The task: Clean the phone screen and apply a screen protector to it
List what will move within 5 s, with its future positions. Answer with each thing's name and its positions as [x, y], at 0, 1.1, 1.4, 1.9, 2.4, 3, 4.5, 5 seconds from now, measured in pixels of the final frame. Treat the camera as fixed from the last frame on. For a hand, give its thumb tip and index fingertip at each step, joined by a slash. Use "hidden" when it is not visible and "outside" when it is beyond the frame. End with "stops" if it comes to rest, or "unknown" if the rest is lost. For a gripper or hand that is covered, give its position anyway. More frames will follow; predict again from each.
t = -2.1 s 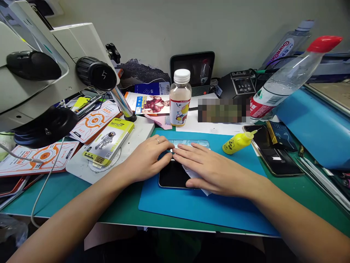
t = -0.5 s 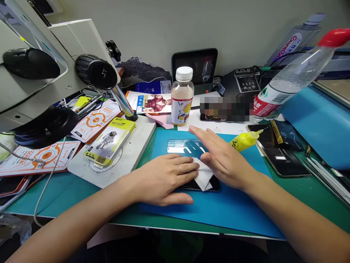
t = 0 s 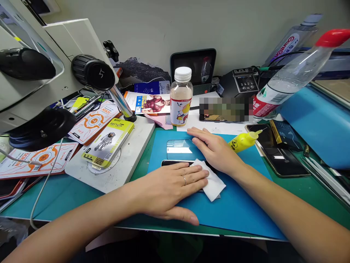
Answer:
white cleaning wipe: [209, 180] [215, 179] [208, 171] [215, 177] [219, 188] [207, 168] [205, 177] [207, 181]
left hand: [200, 223]/[208, 179] [211, 232]/[217, 181] [210, 230]/[209, 171] [216, 233]/[216, 174] [213, 258]/[221, 190] [214, 229]/[212, 172] [203, 219]/[207, 179] [203, 234]/[210, 185]
right hand: [193, 138]/[183, 132] [204, 124]/[185, 131] [206, 123]/[185, 132] [205, 124]/[185, 132] [204, 123]/[185, 132] [205, 124]/[184, 132] [202, 126]/[184, 134] [201, 128]/[184, 135]

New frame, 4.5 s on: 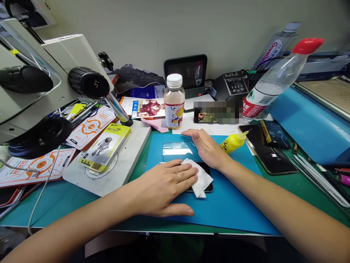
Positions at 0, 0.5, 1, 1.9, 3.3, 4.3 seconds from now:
white cleaning wipe: [198, 178] [200, 182] [182, 182] [211, 181] [208, 177] [167, 162]
left hand: [196, 218]/[201, 179] [196, 232]/[204, 185] [174, 227]/[186, 183] [216, 237]/[212, 179] [242, 226]/[210, 176] [187, 185]/[171, 159]

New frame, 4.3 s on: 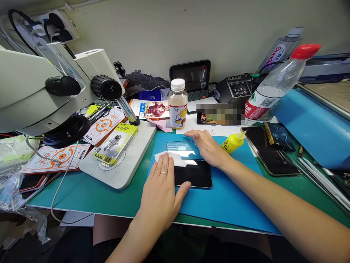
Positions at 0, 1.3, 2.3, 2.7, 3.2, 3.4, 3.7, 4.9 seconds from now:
white cleaning wipe: [170, 159] [199, 167] [201, 184] [173, 180] [168, 171] [169, 168] [169, 163] [203, 165]
left hand: [188, 181]/[173, 157] [233, 203]/[199, 165] [227, 233]/[203, 183] [186, 217]/[175, 179] [179, 201]/[169, 170] [180, 195]/[170, 167] [182, 186]/[170, 161] [235, 200]/[205, 163]

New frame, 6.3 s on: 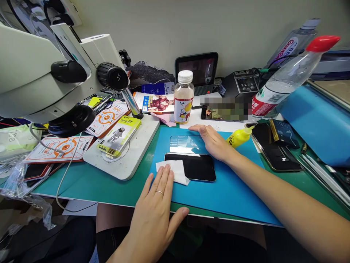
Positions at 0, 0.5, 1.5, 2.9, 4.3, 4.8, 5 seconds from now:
white cleaning wipe: [173, 171] [175, 156] [214, 163] [175, 156] [193, 175] [174, 170] [174, 161]
left hand: [185, 203]/[175, 171] [189, 179]/[176, 154] [255, 208]/[220, 166] [189, 182]/[175, 155] [213, 220]/[194, 177] [183, 201]/[174, 169] [185, 190]/[175, 161]

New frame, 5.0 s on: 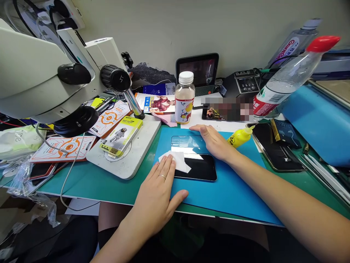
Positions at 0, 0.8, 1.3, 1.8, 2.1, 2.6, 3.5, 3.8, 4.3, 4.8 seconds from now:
white cleaning wipe: [176, 161] [209, 159] [205, 174] [174, 164] [175, 153] [201, 156] [183, 174] [174, 169] [189, 155] [214, 160]
left hand: [187, 189]/[176, 160] [239, 196]/[211, 159] [228, 220]/[207, 175] [186, 196]/[174, 164] [192, 179]/[176, 152] [231, 188]/[202, 155] [196, 210]/[184, 174] [182, 197]/[175, 168] [210, 179]/[191, 153] [245, 193]/[216, 158]

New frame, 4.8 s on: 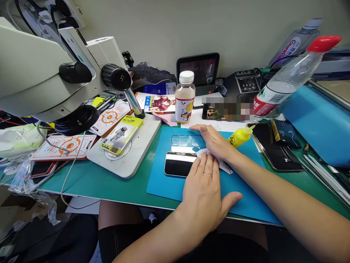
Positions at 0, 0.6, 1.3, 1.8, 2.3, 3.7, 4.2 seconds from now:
white cleaning wipe: [214, 159] [195, 174] [177, 151] [199, 153] [216, 165] [175, 154] [187, 149]
left hand: [244, 192]/[215, 157] [207, 213]/[195, 175] [190, 172]/[177, 150] [227, 178]/[200, 150] [256, 212]/[221, 168] [188, 180]/[176, 155] [212, 175]/[188, 149]

